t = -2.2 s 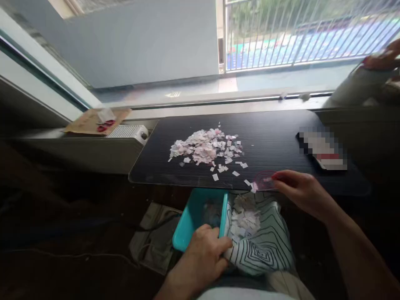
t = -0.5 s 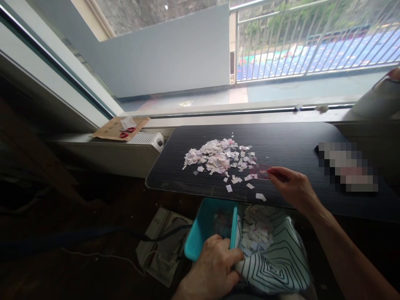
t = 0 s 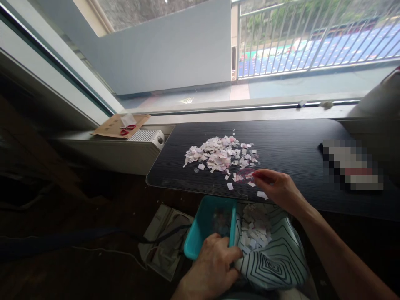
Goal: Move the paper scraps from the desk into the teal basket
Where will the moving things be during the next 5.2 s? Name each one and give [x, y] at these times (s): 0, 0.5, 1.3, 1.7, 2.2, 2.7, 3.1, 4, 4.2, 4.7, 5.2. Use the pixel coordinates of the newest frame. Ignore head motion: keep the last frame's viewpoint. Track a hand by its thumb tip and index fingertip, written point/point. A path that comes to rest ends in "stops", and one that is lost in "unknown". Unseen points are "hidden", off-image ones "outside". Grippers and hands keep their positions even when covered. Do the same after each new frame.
teal plastic basket: [211, 225] [209, 225] [218, 223] stops
bin lined with a line-patterned bag: [271, 245] [268, 244] [281, 245] stops
translucent pink ruler: [248, 175] [263, 179] [275, 186] [276, 181] [277, 187] [265, 173] [271, 173] [272, 182] [269, 186] [271, 185] [273, 192]
folded white paper scrap: hidden [251, 175] [251, 175] [251, 175] [251, 175] [251, 175] [256, 183] [260, 194] [261, 197] [262, 198] [246, 201]
left hand: [233, 267]/[235, 265] [231, 263]/[235, 263] [241, 262]/[244, 261] [241, 262]/[244, 261] [241, 262]/[245, 258] [243, 263]/[244, 262] [243, 263]/[245, 259] [242, 261]/[245, 258] stops
right hand: [253, 179]/[250, 177] [272, 183]/[268, 180] [285, 193]/[281, 189] [285, 186]/[282, 182] [289, 193]/[286, 189] [273, 177]/[270, 173] [279, 176]/[276, 173] [282, 186]/[278, 184] [278, 188]/[274, 186] [282, 191]/[278, 187] [282, 195]/[279, 193]

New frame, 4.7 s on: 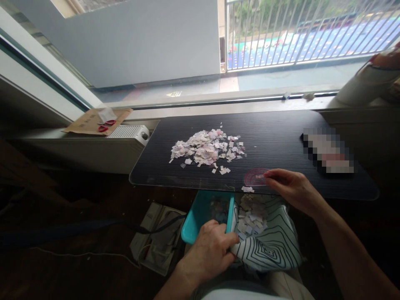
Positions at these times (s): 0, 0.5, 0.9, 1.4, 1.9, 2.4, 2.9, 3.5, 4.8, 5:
teal plastic basket: [209, 216] [207, 216] [205, 216] [202, 216] [199, 219] [199, 218] [206, 216] [201, 218] [196, 217] [196, 217]
bin lined with a line-patterned bag: [266, 232] [264, 232] [262, 229] [259, 228] [255, 229] [255, 229] [263, 229] [259, 229] [249, 227] [249, 228]
translucent pink ruler: [257, 177] [259, 183] [253, 181] [238, 165] [234, 168] [245, 175] [253, 191] [243, 183] [233, 168] [223, 167]
folded white paper scrap: [248, 189] [233, 194] hidden hidden hidden hidden hidden hidden hidden hidden
pinkish paper scrap clump: [225, 170] [225, 170] [225, 170] [225, 170] [225, 171] [240, 177] [246, 195] hidden hidden hidden
left hand: [231, 251]/[233, 249] [229, 250]/[232, 248] [227, 247]/[230, 245] [226, 249]/[228, 246] [222, 249]/[225, 248] [222, 247]/[224, 248] [228, 247]/[232, 245] [225, 249]/[228, 247] [218, 247]/[220, 243] [218, 247]/[220, 243]
right hand: [267, 181]/[263, 178] [267, 185]/[264, 183] [261, 184]/[258, 181] [247, 168]/[245, 166] [241, 167]/[237, 168] [253, 174]/[248, 173] [269, 192]/[261, 192] [257, 183]/[248, 185] [241, 168]/[236, 170] [234, 168]/[229, 170]

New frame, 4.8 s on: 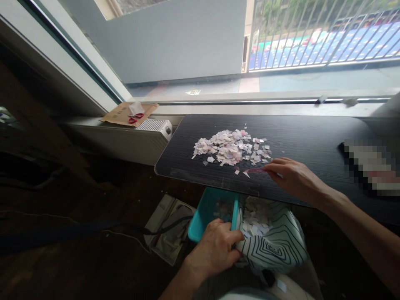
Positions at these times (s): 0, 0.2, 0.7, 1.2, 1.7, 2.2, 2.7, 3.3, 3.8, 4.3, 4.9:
teal plastic basket: [214, 214] [214, 214] [218, 213] [224, 215] [225, 215] [223, 215] [228, 216] [231, 216] [235, 217] [235, 217] [230, 217]
bin lined with a line-patterned bag: [271, 234] [272, 235] [276, 236] [286, 240] [286, 242] [284, 240] [292, 244] [297, 248] [303, 252] [304, 253] [296, 247]
translucent pink ruler: [258, 171] [248, 168] [270, 174] [281, 191] [286, 162] [278, 167] [274, 172] [276, 174] [269, 182] [268, 184] [251, 167]
left hand: [237, 249]/[238, 245] [236, 248]/[238, 245] [238, 246]/[243, 245] [246, 249]/[250, 247] [245, 251]/[250, 251] [244, 249]/[248, 250] [251, 257]/[253, 254] [257, 261]/[253, 257] [262, 264]/[257, 259] [262, 265]/[257, 259] [257, 262]/[254, 255]
right hand: [267, 171]/[261, 173] [260, 170]/[253, 172] [285, 177]/[276, 176] [301, 196]/[290, 195] [299, 168]/[292, 167] [290, 170]/[282, 169] [286, 178]/[279, 177] [286, 180]/[281, 179] [280, 186]/[275, 187] [278, 190]/[274, 190] [260, 171]/[255, 171]

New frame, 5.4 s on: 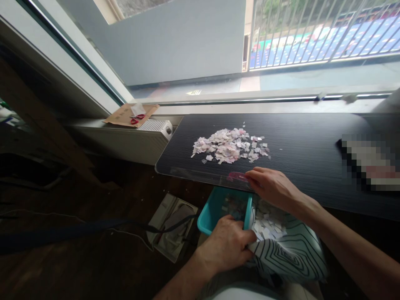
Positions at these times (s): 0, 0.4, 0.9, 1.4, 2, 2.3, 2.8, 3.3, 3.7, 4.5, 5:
teal plastic basket: [225, 212] [225, 212] [225, 212] [226, 212] [226, 212] [227, 212] [228, 212] [233, 213] [234, 212] [232, 212] [230, 212]
bin lined with a line-patterned bag: [288, 240] [287, 241] [287, 239] [287, 239] [288, 240] [289, 240] [292, 242] [299, 245] [300, 246] [297, 244] [295, 243]
translucent pink ruler: [240, 177] [242, 186] [272, 155] [265, 159] [258, 165] [265, 162] [265, 168] [260, 175] [258, 180] [260, 173] [261, 165]
left hand: [251, 253]/[248, 246] [250, 254]/[248, 245] [248, 249]/[251, 246] [248, 250]/[251, 247] [251, 252]/[249, 248] [251, 252]/[249, 248] [253, 255]/[252, 248] [259, 257]/[255, 251] [259, 256]/[255, 250] [258, 255]/[253, 248] [256, 254]/[252, 247]
right hand: [251, 179]/[246, 180] [256, 188]/[252, 192] [284, 161]/[279, 160] [275, 164]/[269, 162] [267, 169]/[261, 168] [275, 164]/[269, 162] [277, 172]/[271, 173] [273, 178]/[266, 179] [270, 183]/[264, 184] [270, 178]/[264, 179] [273, 171]/[267, 171]

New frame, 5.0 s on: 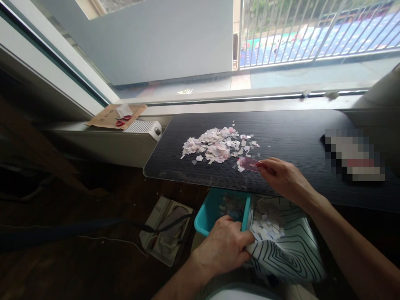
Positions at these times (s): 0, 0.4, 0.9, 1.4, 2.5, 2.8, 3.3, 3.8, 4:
teal plastic basket: [223, 212] [222, 213] [221, 213] [219, 212] [216, 212] stops
bin lined with a line-patterned bag: [285, 239] [283, 238] [283, 239] [279, 235] [274, 233] [274, 233] [277, 233] [271, 231] [273, 231]
translucent pink ruler: [251, 164] [255, 167] [269, 175] [272, 183] [277, 182] [276, 183] [278, 187] [278, 187] [275, 180]
left hand: [248, 253]/[245, 247] [247, 253]/[245, 247] [246, 251]/[245, 246] [243, 248]/[245, 244] [238, 241]/[241, 239] stops
right hand: [262, 169]/[257, 169] [267, 171]/[261, 171] [281, 178]/[276, 178] [283, 185]/[278, 187] [290, 187]/[285, 189] [288, 189]/[285, 193] [290, 192]/[284, 191] [290, 191]/[285, 191] [285, 184]/[280, 185]

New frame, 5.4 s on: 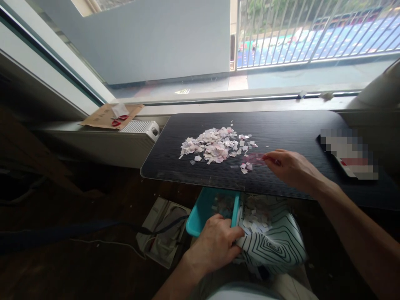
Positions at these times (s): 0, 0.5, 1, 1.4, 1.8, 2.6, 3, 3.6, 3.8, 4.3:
teal plastic basket: [213, 212] [217, 213] [217, 212] [219, 213] [220, 213] [219, 213] [223, 213] [222, 212] [222, 212] [219, 212]
bin lined with a line-patterned bag: [271, 233] [276, 234] [277, 234] [278, 235] [280, 236] [279, 235] [285, 238] [284, 237] [283, 236] [278, 234]
translucent pink ruler: [256, 158] [273, 173] [280, 171] [266, 174] [260, 169] [272, 167] [280, 179] [288, 192] [270, 179] [261, 173]
left hand: [237, 244]/[239, 240] [240, 244]/[243, 241] [239, 243]/[244, 242] [243, 245]/[245, 243] [244, 247]/[246, 243] [244, 247]/[245, 243] [247, 247]/[251, 243] [246, 242]/[249, 241] [246, 243]/[249, 240] [241, 243]/[245, 238]
right hand: [268, 161]/[263, 162] [283, 174]/[279, 176] [290, 175]/[285, 175] [278, 176]/[272, 176] [272, 172]/[267, 172] [280, 170]/[276, 171] [292, 183]/[288, 184] [304, 200]/[294, 198] [285, 186]/[276, 185] [270, 176]/[266, 178]

